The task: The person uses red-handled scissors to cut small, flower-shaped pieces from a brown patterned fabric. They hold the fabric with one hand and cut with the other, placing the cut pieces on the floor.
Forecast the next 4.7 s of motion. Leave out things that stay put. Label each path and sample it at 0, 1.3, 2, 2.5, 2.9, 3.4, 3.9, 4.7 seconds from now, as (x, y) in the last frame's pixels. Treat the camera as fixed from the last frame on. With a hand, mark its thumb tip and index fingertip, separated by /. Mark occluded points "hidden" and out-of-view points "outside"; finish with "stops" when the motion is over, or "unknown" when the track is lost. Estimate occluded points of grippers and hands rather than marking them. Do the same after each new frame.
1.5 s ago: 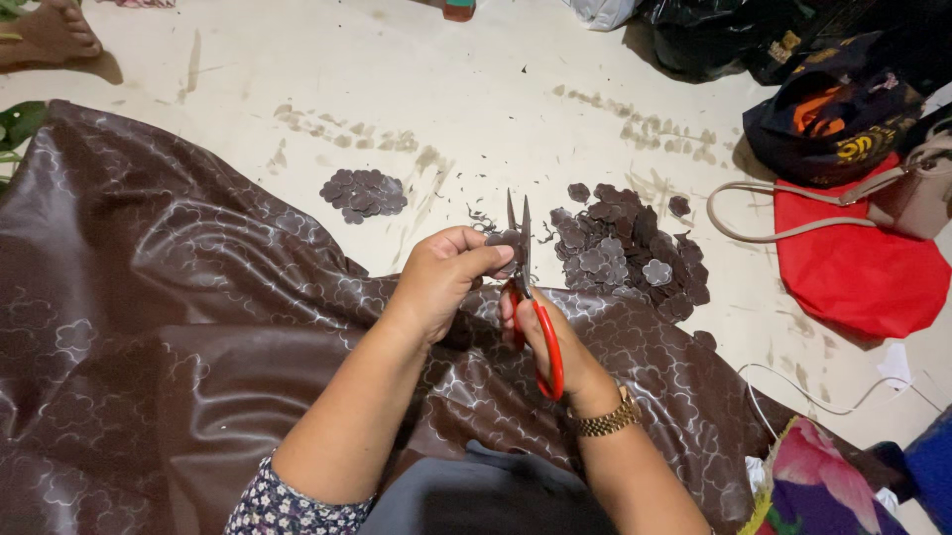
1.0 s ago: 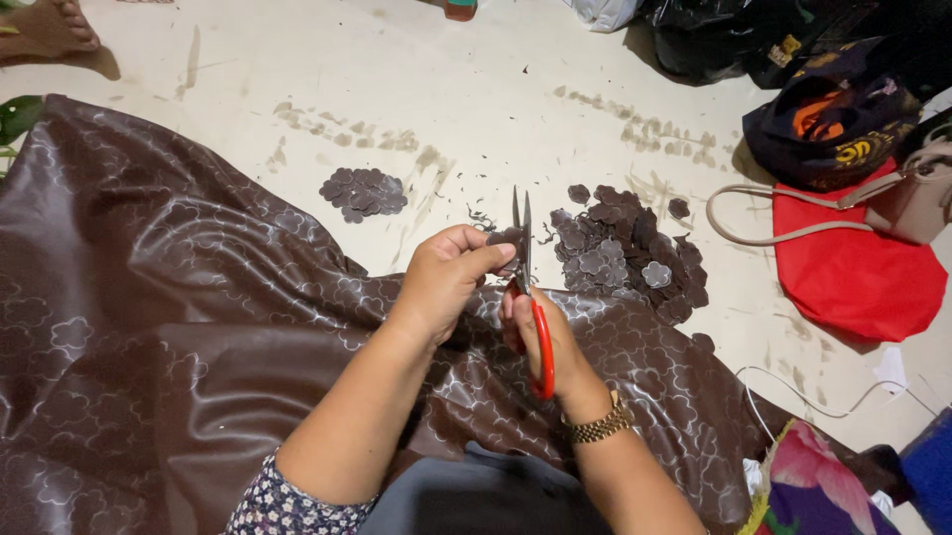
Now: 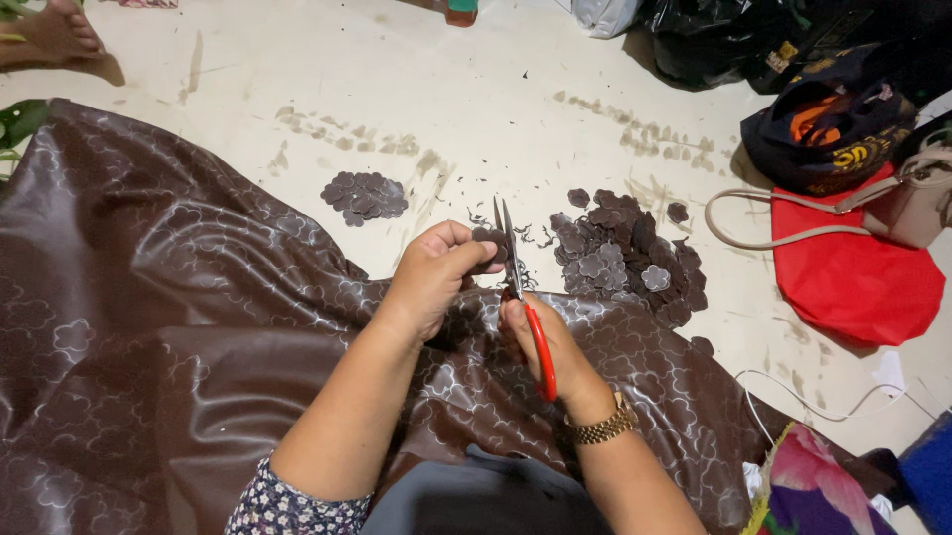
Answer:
left hand: (487, 245)/(481, 246) (486, 240)/(491, 246) (493, 240)/(498, 248) (492, 238)/(495, 239) (493, 240)/(491, 233) (496, 240)/(493, 235) (490, 242)/(484, 227) (491, 253)/(476, 229)
right hand: (513, 301)/(508, 329) (498, 311)/(499, 324) (515, 304)/(505, 325) (513, 302)/(509, 325) (510, 307)/(506, 324) (514, 306)/(503, 326) (511, 313)/(499, 330) (504, 324)/(495, 331)

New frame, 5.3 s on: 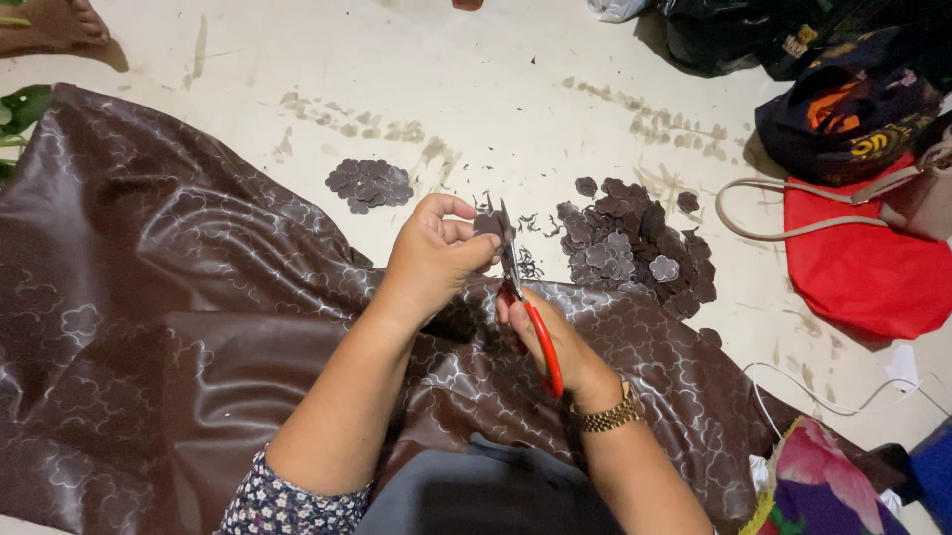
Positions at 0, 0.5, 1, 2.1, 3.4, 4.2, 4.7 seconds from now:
small brown flower-shaped fabric piece: (491, 229) (501, 232) (517, 240) (508, 244) (501, 242) (491, 247) (485, 245)
left hand: (492, 238)/(475, 216) (500, 238)/(496, 232) (514, 245)/(504, 252) (508, 237)/(508, 243) (503, 234)/(504, 245) (495, 238)/(495, 251) (489, 237)/(492, 249)
right hand: (510, 305)/(503, 322) (523, 306)/(502, 317) (528, 300)/(499, 294) (519, 300)/(501, 315) (515, 299)/(500, 316) (514, 298)/(499, 323) (513, 299)/(500, 325)

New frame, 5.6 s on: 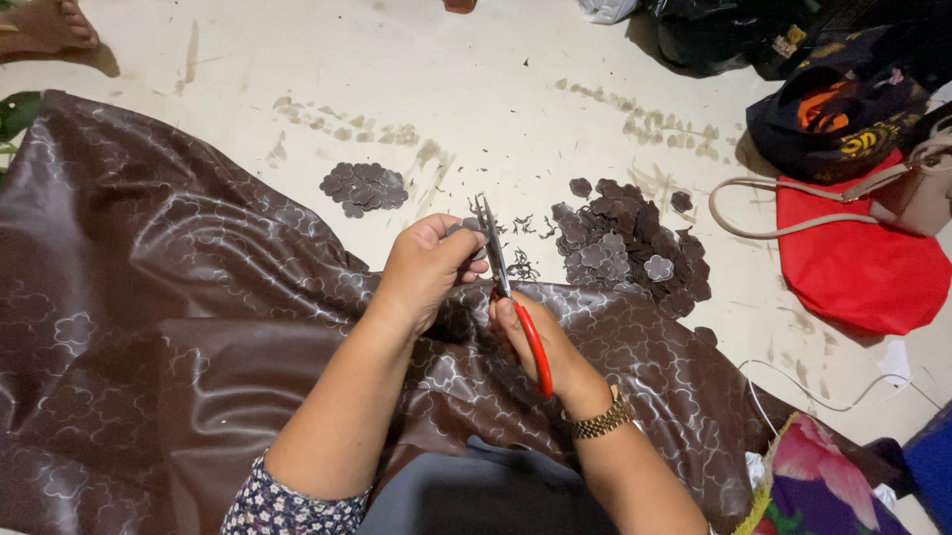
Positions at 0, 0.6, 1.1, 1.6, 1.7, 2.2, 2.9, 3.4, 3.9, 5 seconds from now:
red-handled scissors: (507, 294) (502, 295) (500, 295) (504, 294) (503, 294) (505, 295) (523, 289) (532, 278) (514, 302) (516, 297)
small brown flower-shaped fabric piece: (467, 238) (459, 233) (466, 236) (466, 229) (467, 228) (469, 232) (469, 225) (487, 233) stops
left hand: (475, 234)/(479, 238) (467, 230)/(468, 233) (474, 238)/(470, 239) (473, 232)/(473, 228) (473, 231)/(472, 226) (479, 238)/(468, 221) (472, 228)/(477, 219) (469, 231)/(495, 218) (488, 238)/(485, 226) (493, 242)/(482, 224)
right hand: (504, 299)/(497, 327) (495, 303)/(500, 329) (493, 304)/(492, 327) (496, 303)/(497, 328) (495, 302)/(497, 327) (496, 304)/(495, 323) (516, 296)/(504, 315) (532, 280)/(511, 305) (503, 319)/(491, 319) (510, 303)/(501, 321)

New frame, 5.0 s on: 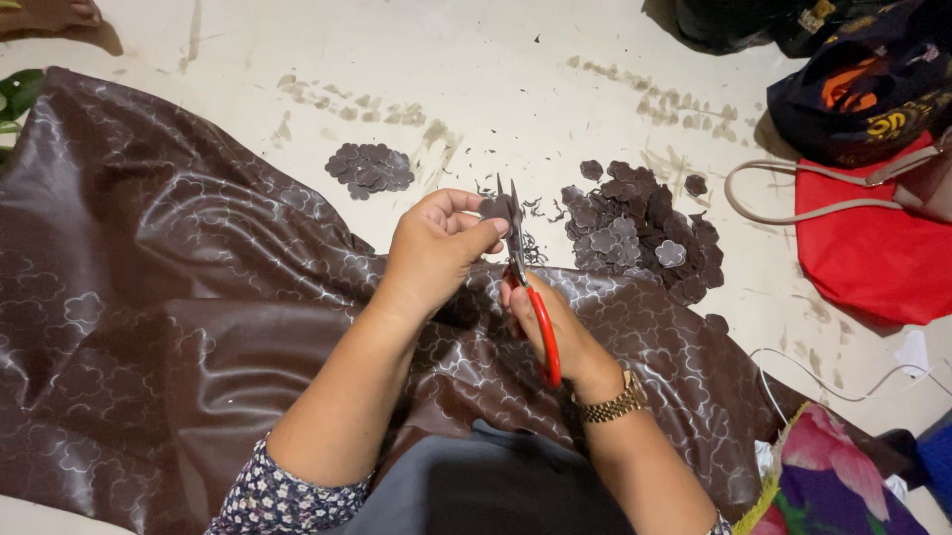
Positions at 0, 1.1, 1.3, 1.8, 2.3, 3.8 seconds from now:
small brown flower-shaped fabric piece: (497, 214) (503, 221) (505, 230) (507, 238) (506, 238) (516, 239)
left hand: (500, 225)/(489, 207) (505, 228)/(502, 220) (506, 234)/(503, 227) (508, 237)/(506, 238) stops

